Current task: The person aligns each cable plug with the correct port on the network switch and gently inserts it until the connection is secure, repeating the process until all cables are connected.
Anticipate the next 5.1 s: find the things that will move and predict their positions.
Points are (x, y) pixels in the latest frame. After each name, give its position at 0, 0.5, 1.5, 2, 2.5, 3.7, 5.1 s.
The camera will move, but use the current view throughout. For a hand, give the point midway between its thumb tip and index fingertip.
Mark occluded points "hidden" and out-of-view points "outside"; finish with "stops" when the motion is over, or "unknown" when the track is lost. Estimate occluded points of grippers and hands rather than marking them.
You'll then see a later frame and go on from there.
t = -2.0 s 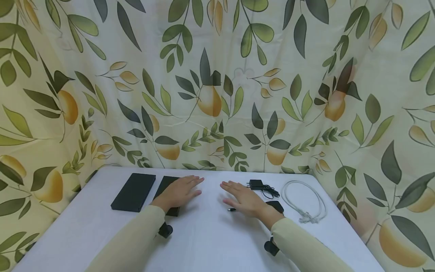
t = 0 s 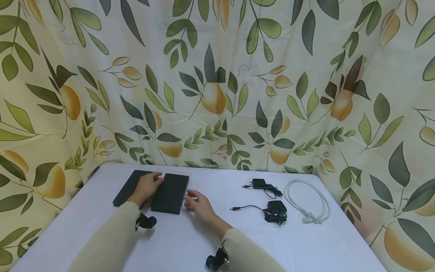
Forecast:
black network switch: (171, 193) (170, 193) (173, 194) (178, 197) (186, 199) (198, 204) (199, 205)
left hand: (170, 176) (170, 180) (174, 182) (178, 185) (185, 187) (197, 191) (195, 204)
right hand: (193, 194) (190, 197) (192, 200) (198, 203) (206, 206) (220, 203) (220, 200)

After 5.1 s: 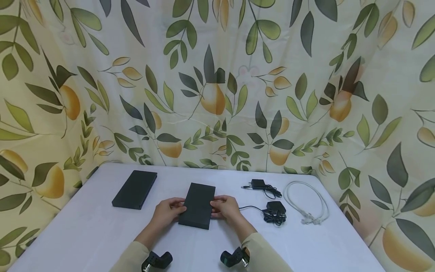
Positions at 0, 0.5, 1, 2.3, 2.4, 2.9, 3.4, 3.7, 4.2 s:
black network switch: (198, 206) (200, 206) (200, 207) (201, 203) (202, 204) (201, 203) (200, 203) (200, 203) (202, 198)
left hand: (194, 205) (195, 203) (195, 203) (187, 202) (187, 201) (187, 200) (185, 204) (189, 207) (189, 196)
right hand: (220, 200) (223, 200) (225, 193) (229, 198) (229, 199) (228, 189) stops

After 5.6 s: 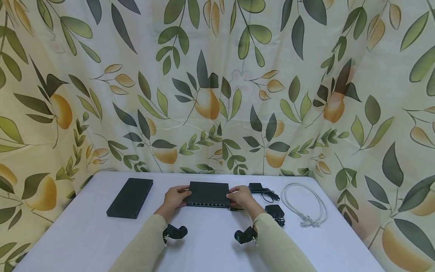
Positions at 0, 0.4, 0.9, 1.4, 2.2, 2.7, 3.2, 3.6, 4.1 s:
right hand: (236, 194) (241, 193) (241, 193) (246, 201) (245, 210) (245, 210) (244, 214) (246, 216) (246, 219)

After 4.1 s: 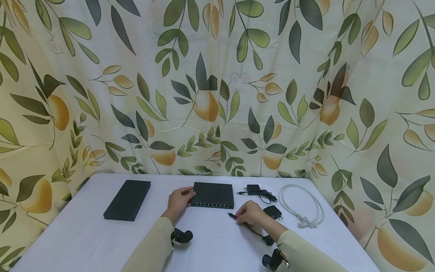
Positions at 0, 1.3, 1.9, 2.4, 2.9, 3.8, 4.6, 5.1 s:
right hand: (245, 220) (243, 219) (241, 218) (240, 216) (239, 217) (238, 216) (239, 213) (239, 212)

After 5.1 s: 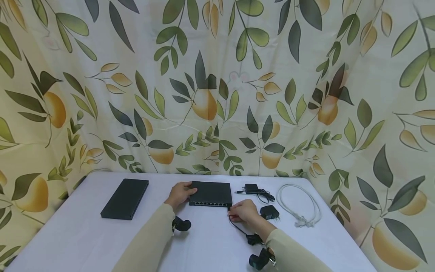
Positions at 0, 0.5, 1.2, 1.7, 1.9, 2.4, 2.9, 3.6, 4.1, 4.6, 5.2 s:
black power adapter with bundled cord: (269, 213) (269, 213) (269, 213) (269, 213) (269, 213) (269, 213) (267, 212) (266, 211) (260, 207) (249, 201) (238, 196)
right hand: (237, 211) (237, 211) (243, 206) (275, 198) (282, 202) (283, 209) (280, 212) (278, 208) (272, 203) (262, 198) (250, 193)

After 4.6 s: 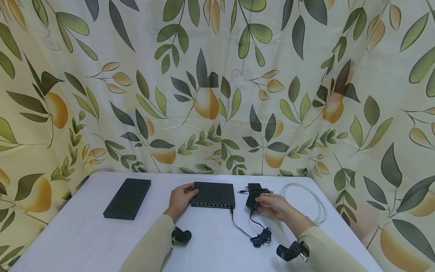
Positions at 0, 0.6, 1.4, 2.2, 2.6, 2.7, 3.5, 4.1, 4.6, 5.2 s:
black power adapter with bundled cord: (253, 201) (241, 196) (231, 194) (227, 194) (224, 193) (223, 193) (218, 192) stops
right hand: (266, 198) (254, 193) (244, 190) (242, 190) (239, 189) (238, 189) (233, 187) (233, 186) (242, 181) (277, 182)

